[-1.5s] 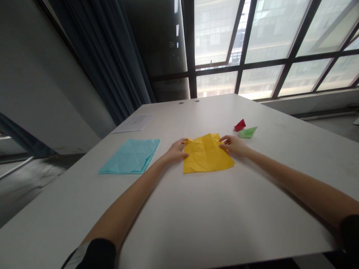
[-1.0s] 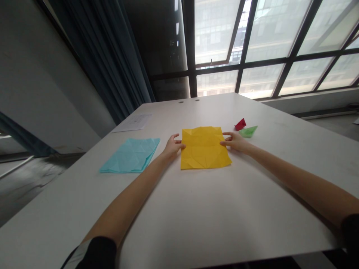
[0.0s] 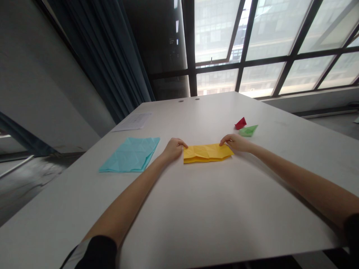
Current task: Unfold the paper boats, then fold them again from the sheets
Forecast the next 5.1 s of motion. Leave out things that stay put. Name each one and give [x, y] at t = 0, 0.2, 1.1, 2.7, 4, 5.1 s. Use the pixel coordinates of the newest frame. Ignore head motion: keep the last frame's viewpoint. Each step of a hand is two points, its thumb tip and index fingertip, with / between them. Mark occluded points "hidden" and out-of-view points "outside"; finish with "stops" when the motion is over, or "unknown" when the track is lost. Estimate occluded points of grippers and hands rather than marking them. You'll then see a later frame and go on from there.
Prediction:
left hand: [181, 146]/[188, 148] [189, 151]/[193, 154] [199, 163]/[196, 148] [183, 143]/[184, 142] [182, 149]/[183, 143] [179, 150]/[184, 150]
right hand: [227, 143]/[221, 146] [222, 145]/[217, 146] [220, 160]/[213, 146] [221, 132]/[220, 134] [224, 145]/[226, 144] [230, 142]/[224, 144]

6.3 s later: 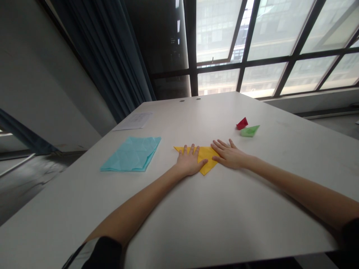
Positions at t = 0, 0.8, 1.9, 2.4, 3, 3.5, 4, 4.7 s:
yellow paper sheet: [205, 157] [205, 157] [209, 151] [210, 154] [210, 161] [207, 155] [207, 154] [206, 149]
left hand: [208, 160]/[199, 147] [201, 161]/[184, 145] [193, 145]/[185, 140] [200, 161]/[193, 146] [194, 164]/[194, 149] [189, 149]/[187, 148] [188, 150]/[188, 144] [179, 148]/[182, 147]
right hand: [212, 158]/[209, 146] [218, 160]/[218, 144] [224, 137]/[221, 133] [226, 144]/[221, 143] [222, 150]/[218, 147] [222, 148]/[221, 143] [222, 149]/[224, 141] [229, 145]/[227, 144]

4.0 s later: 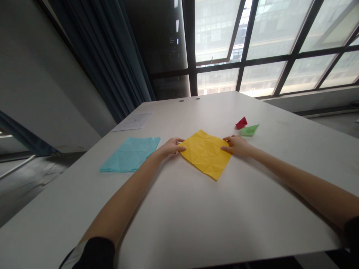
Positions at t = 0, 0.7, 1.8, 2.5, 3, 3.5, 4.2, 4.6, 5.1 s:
yellow paper sheet: [206, 153] [205, 148] [205, 157] [203, 155] [204, 158] [207, 143] stops
left hand: [188, 149]/[187, 143] [179, 147]/[181, 146] [204, 156]/[199, 151] [199, 160]/[187, 146] [194, 152]/[188, 146] [182, 133]/[176, 131] [193, 140]/[192, 138] [193, 140]/[192, 136] [193, 140]/[191, 135]
right hand: [221, 147]/[223, 140] [228, 144]/[227, 142] [212, 155]/[208, 149] [216, 161]/[212, 145] [217, 149]/[214, 151] [221, 135]/[220, 136] [221, 136]/[219, 132] stops

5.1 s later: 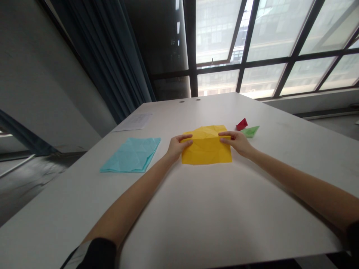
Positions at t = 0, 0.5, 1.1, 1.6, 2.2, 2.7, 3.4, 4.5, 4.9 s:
yellow paper sheet: [206, 146] [206, 147] [207, 150] [217, 166] [209, 142] [209, 145] [206, 143] [207, 149] [209, 151]
left hand: [194, 141]/[192, 136] [193, 140]/[192, 138] [195, 141]/[193, 139] [198, 150]/[200, 148] [188, 133]/[185, 125] [196, 142]/[196, 135] [193, 141]/[192, 135] [193, 140]/[195, 140] [200, 143]/[199, 142]
right hand: [220, 140]/[219, 135] [220, 138]/[219, 137] [228, 129]/[223, 137] [223, 145]/[214, 140] [226, 133]/[224, 130] [224, 135]/[222, 131] [221, 138]/[220, 134] [220, 137]/[220, 138] [218, 140]/[216, 139]

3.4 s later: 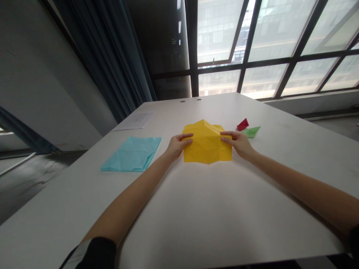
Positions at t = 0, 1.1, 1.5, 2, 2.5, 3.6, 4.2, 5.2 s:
yellow paper sheet: [207, 143] [208, 149] [210, 151] [208, 153] [203, 152] [202, 147] [212, 156] [206, 151]
left hand: [194, 141]/[193, 135] [194, 140]/[196, 140] [201, 143]/[200, 142] [201, 144]/[199, 144] [198, 140]/[195, 141] [197, 139]/[195, 139] [202, 158]/[206, 146] [208, 158]/[203, 151]
right hand: [222, 139]/[221, 134] [222, 137]/[221, 138] [219, 140]/[218, 139] [216, 144]/[213, 141] [220, 136]/[211, 139] [211, 156]/[209, 144] [217, 147]/[216, 139] [213, 153]/[211, 150]

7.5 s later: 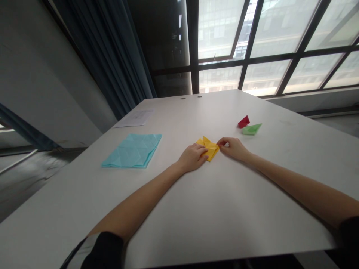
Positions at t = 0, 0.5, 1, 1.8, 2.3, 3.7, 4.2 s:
left hand: [208, 157]/[209, 152] [203, 152]/[204, 146] [197, 150]/[202, 150] [201, 155]/[205, 155] [199, 158]/[204, 156] [201, 159]/[194, 160] [202, 158]/[195, 159]
right hand: [222, 146]/[217, 146] [223, 148]/[218, 148] [222, 148]/[220, 149] [215, 152]/[211, 150] [213, 164]/[209, 156] [219, 153]/[221, 153] [212, 156]/[210, 155]

